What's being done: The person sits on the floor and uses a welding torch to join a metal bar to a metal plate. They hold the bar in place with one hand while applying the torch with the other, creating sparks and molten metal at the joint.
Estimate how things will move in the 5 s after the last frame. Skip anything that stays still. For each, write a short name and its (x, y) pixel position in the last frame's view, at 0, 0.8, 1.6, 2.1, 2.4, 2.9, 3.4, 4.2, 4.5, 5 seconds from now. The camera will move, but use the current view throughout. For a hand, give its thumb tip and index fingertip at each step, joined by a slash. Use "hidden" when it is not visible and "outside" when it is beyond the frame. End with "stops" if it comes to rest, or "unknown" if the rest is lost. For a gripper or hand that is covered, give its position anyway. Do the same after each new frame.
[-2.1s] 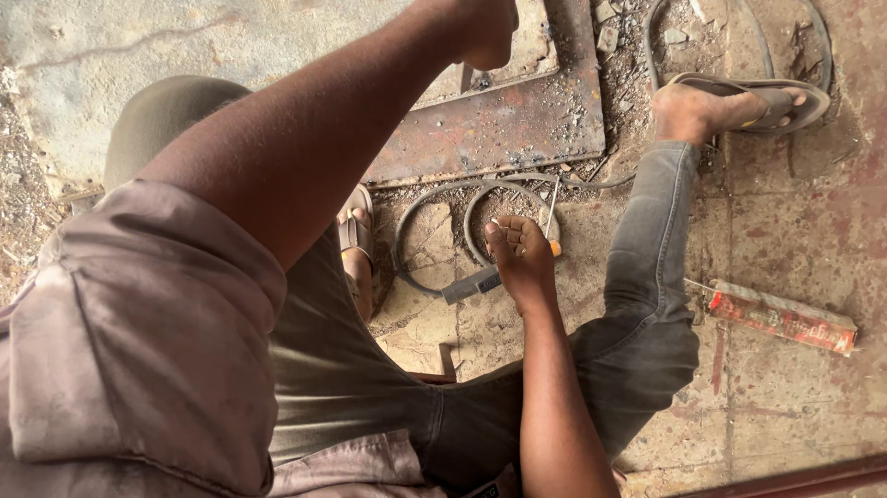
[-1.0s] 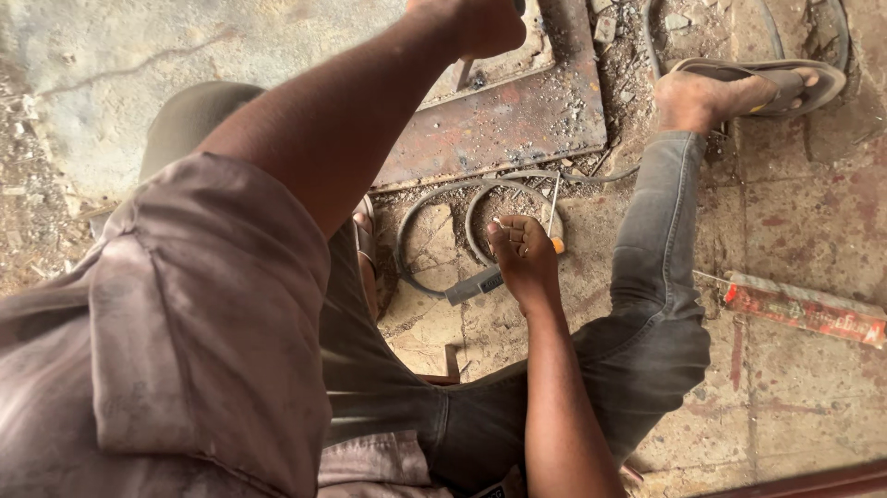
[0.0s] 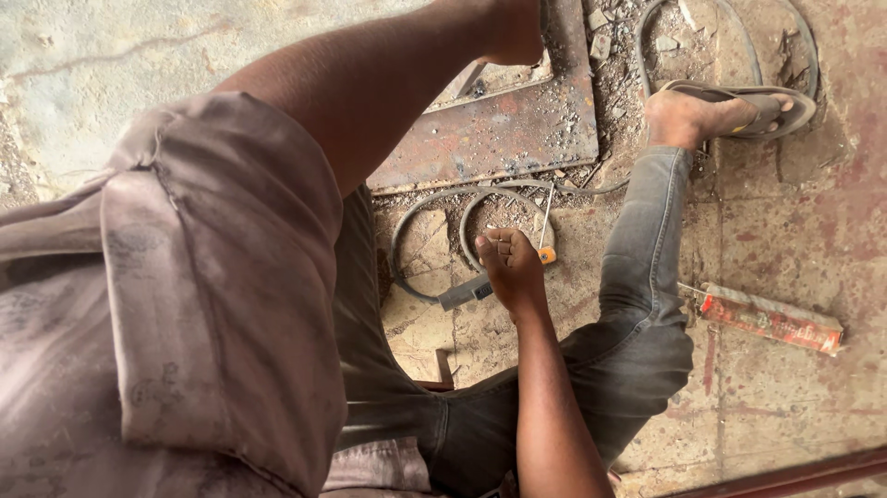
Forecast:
black and orange welding electrode holder: (482, 286) (482, 286) (482, 286) (482, 286) (482, 286) (482, 286) (498, 273) (507, 261) (510, 253) (501, 252)
metal bar: (471, 76) (528, 20) (518, 31) (513, 17) (458, 76) (463, 76) (460, 78) (514, 18) (516, 10) (520, 10)
left hand: (520, 39)/(508, 31) (496, 56)/(500, 46) (496, 57)/(498, 51) (489, 40)/(486, 29) (493, 32)/outside (494, 31)/(494, 27) (494, 36)/(498, 16) (489, 40)/(485, 27) (479, 34)/(478, 19) (482, 35)/(481, 21)
right hand: (480, 239)/(490, 234) (510, 352)/(502, 325) (687, 95)/(674, 63) (493, 387)/(465, 323) (418, 299)/(432, 291) (477, 262)/(488, 274) (499, 267)/(497, 274) (507, 252)/(516, 264) (515, 240)/(515, 248) (503, 239)/(505, 242)

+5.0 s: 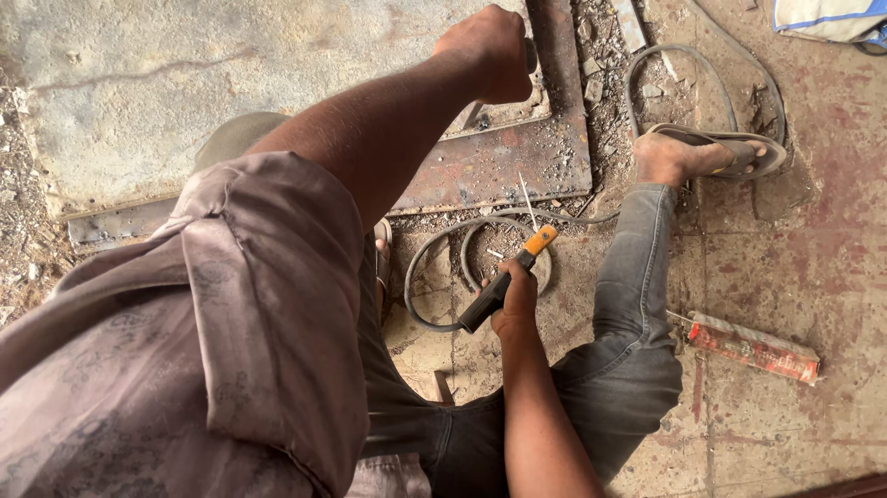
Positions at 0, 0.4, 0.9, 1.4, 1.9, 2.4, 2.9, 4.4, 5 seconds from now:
black and orange welding electrode holder: (513, 271) (512, 268) (509, 262) (514, 250) (562, 257) (523, 243) (520, 243) (506, 196) (502, 195)
metal bar: (529, 57) (528, 59) (525, 64) (523, 55) (528, 57) (516, 67) (511, 60) (513, 53) (514, 51)
left hand: (495, 76)/(494, 64) (502, 78)/(503, 69) (497, 86)/(499, 71) (498, 79)/(496, 69) (497, 81)/(498, 58) (493, 87)/(488, 82) (486, 80)/(481, 88) (497, 74)/(492, 73) (499, 71)/(493, 67)
right hand: (504, 263)/(506, 266) (504, 259)/(504, 262) (499, 253)/(502, 254) (496, 243)/(526, 237) (543, 245)/(562, 245) (503, 243)/(534, 233) (498, 250)/(530, 235) (482, 224)/(523, 193) (478, 225)/(519, 191)

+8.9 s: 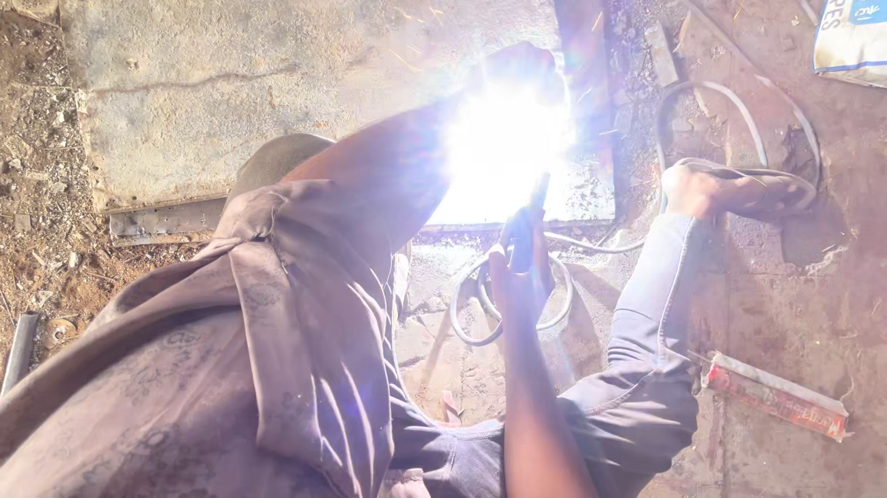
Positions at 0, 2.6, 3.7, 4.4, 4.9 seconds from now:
black and orange welding electrode holder: (524, 232) (515, 224) (518, 284) stops
metal bar: hidden hidden outside outside (447, 90)
left hand: (537, 109)/(535, 114) (511, 180)/(498, 159) (559, 3)/(539, 23) (542, 11)/(528, 36) (555, 15)/(538, 49)
right hand: (497, 253)/(537, 221) (483, 238)/(541, 219) (493, 310)/(534, 310) (495, 309)/(534, 312) (498, 305)/(549, 310)

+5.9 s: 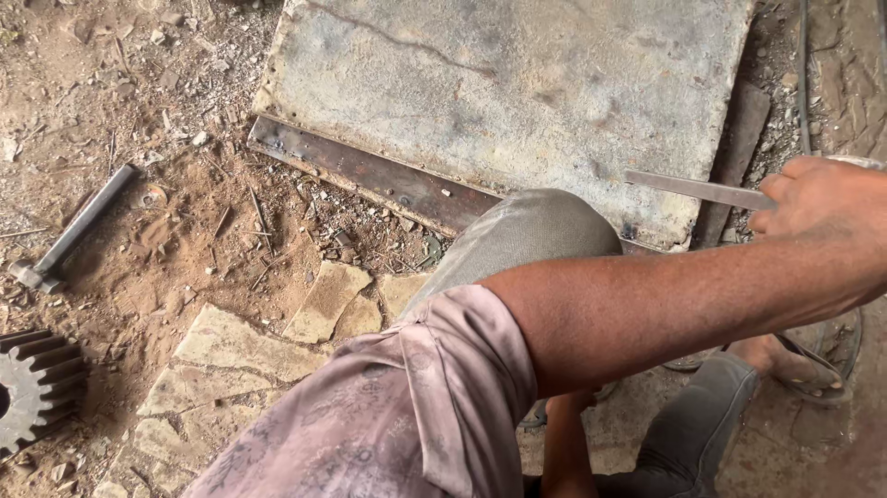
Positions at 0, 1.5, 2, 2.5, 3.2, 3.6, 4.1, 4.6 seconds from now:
black and orange welding electrode holder: hidden (593, 362) (593, 362) (593, 362) (575, 353) (660, 340) (633, 331) (665, 342)
metal bar: (704, 191) hidden (708, 244) (728, 201) (719, 205) (689, 215) (655, 226) (686, 225)
left hand: outside/(776, 195) (844, 192)/(778, 205) (794, 224)/(777, 228) (718, 227)/(702, 210) (705, 225)/(697, 220) (706, 219)/(693, 209) (723, 199)/(699, 188) (743, 233)/(734, 227)
right hand: (560, 354)/(598, 383) (557, 358)/(581, 350) (565, 352)/(586, 345) (567, 352)/(586, 347) (553, 372)/(578, 375) (648, 352)/(657, 353) (607, 328)/(633, 328) (636, 344)/(664, 349)

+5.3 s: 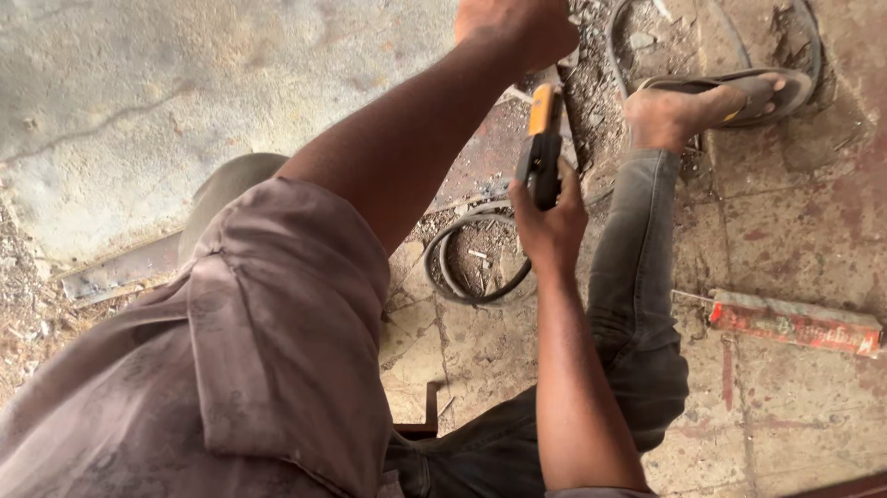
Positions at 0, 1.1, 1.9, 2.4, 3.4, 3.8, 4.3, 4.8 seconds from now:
black and orange welding electrode holder: (541, 155) (530, 154) (540, 147) (545, 142) (520, 151) (536, 168) (523, 162) (522, 160)
left hand: (556, 29)/(550, 22) (565, 12)/outside (566, 24)/(547, 10) (568, 10)/outside (574, 20)/outside (563, 15)/outside (570, 25)/(552, 2) (570, 19)/(554, 3)
right hand: (517, 182)/(552, 161) (506, 186)/(547, 159) (509, 182)/(552, 155) (513, 178)/(555, 152) (499, 181)/(536, 153) (523, 173)/(534, 169) (501, 182)/(534, 171) (495, 190)/(539, 164)

